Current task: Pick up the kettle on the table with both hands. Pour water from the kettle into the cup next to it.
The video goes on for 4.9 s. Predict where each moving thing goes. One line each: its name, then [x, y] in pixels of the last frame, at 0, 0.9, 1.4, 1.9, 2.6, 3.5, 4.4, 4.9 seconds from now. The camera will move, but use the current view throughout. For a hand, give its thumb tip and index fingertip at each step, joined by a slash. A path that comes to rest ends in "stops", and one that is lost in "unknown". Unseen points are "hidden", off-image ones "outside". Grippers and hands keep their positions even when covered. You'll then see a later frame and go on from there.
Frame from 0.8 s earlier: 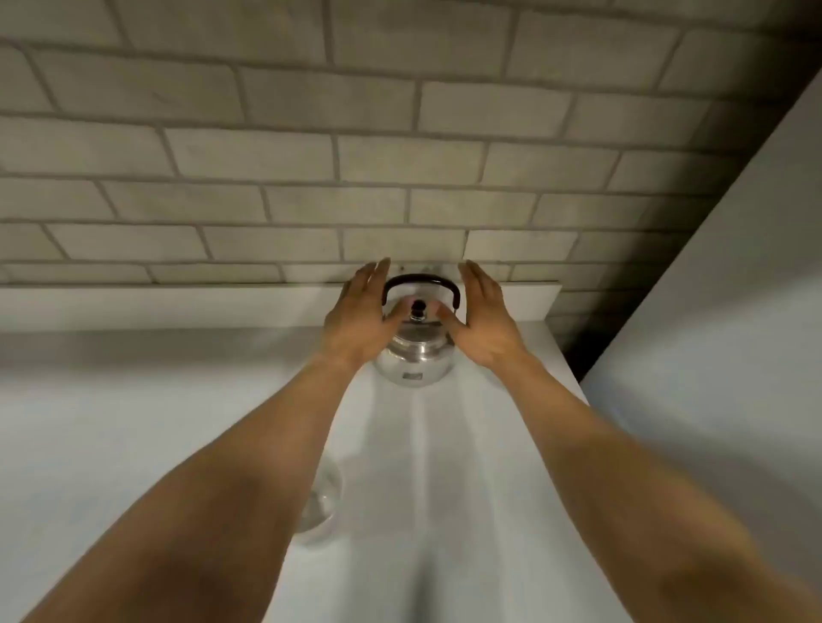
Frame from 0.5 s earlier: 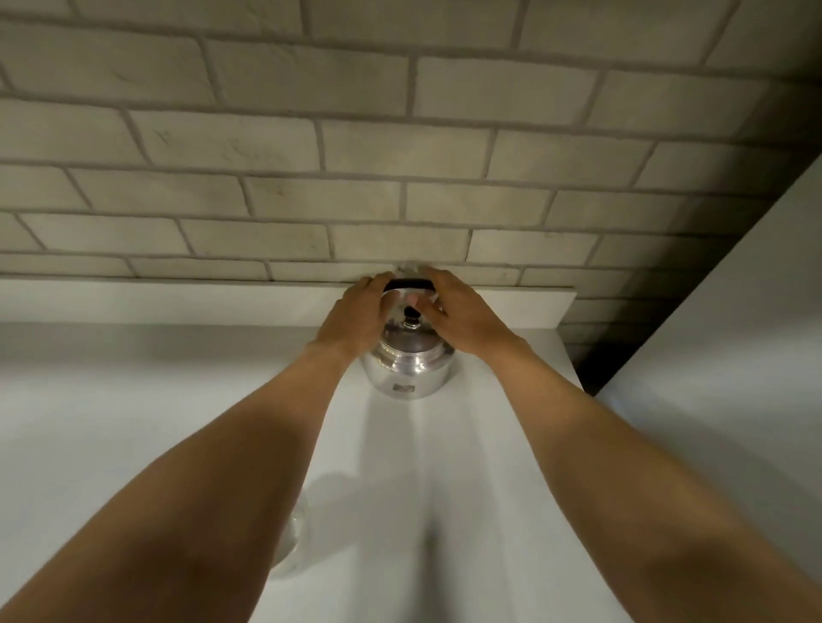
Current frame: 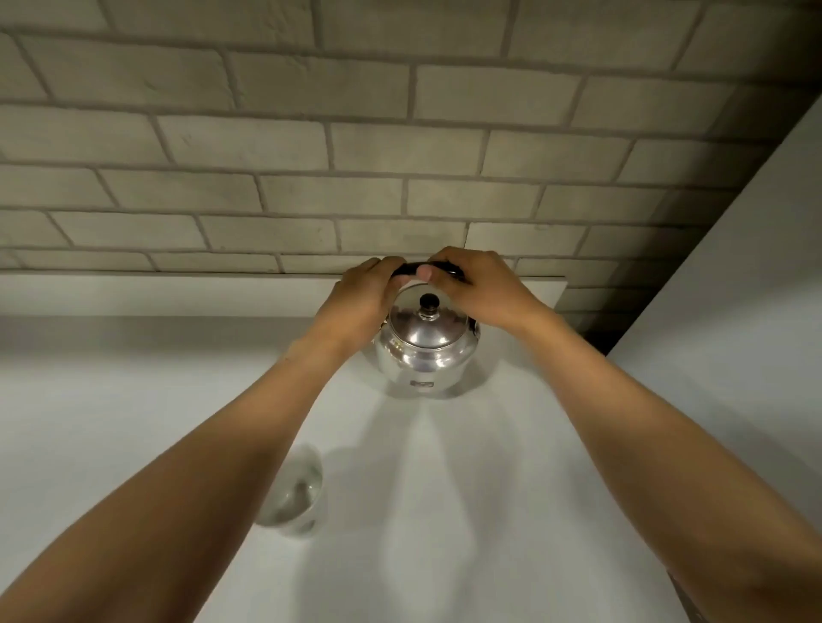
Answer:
silver metal kettle with black handle: [426, 339] [421, 483] [422, 514] [422, 521] [433, 509] [439, 498] [439, 493] [436, 490]
left hand: [402, 273]/[405, 274] [417, 513]/[411, 456] [410, 546]/[401, 487] [398, 545]/[383, 488] [399, 532]/[383, 478] [396, 522]/[378, 467] stops
right hand: [421, 265]/[423, 274] [401, 394]/[397, 393] [350, 431]/[358, 413] [288, 461]/[310, 435] [272, 449]/[300, 432] [255, 445]/[284, 429] [238, 450]/[278, 432] [236, 447]/[284, 426]

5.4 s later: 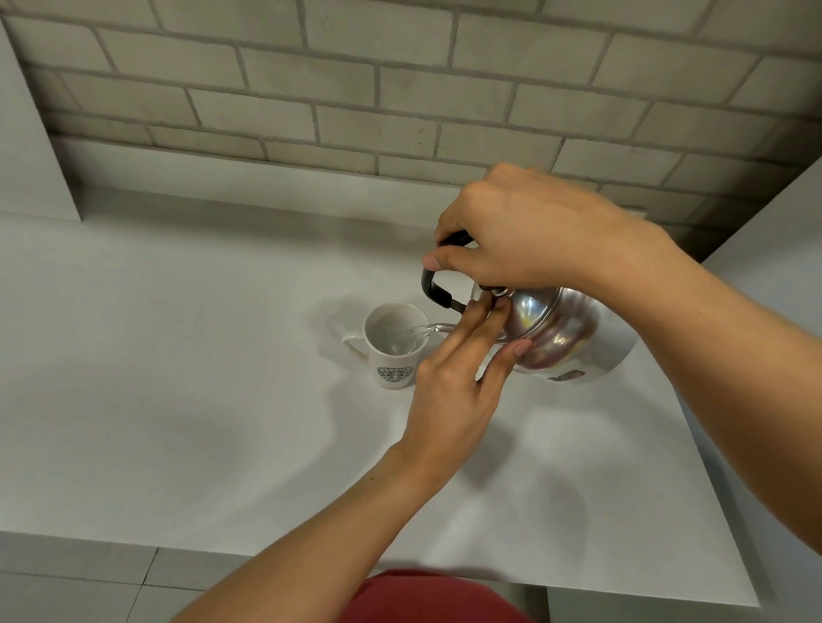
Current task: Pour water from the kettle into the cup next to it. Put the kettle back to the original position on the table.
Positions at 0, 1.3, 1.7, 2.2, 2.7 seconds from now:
silver metal kettle with black handle: [552, 319] [535, 324] [523, 277] [477, 248] [478, 233]
left hand: [511, 339]/[497, 299] [513, 251]/[530, 225] [498, 211]/[509, 192] [458, 198]/[467, 186] [458, 185]/[465, 177]
right hand: [419, 252]/[444, 254] [557, 246]/[544, 241] [576, 229]/[564, 207] [519, 210]/[507, 201] [521, 198]/[506, 180]

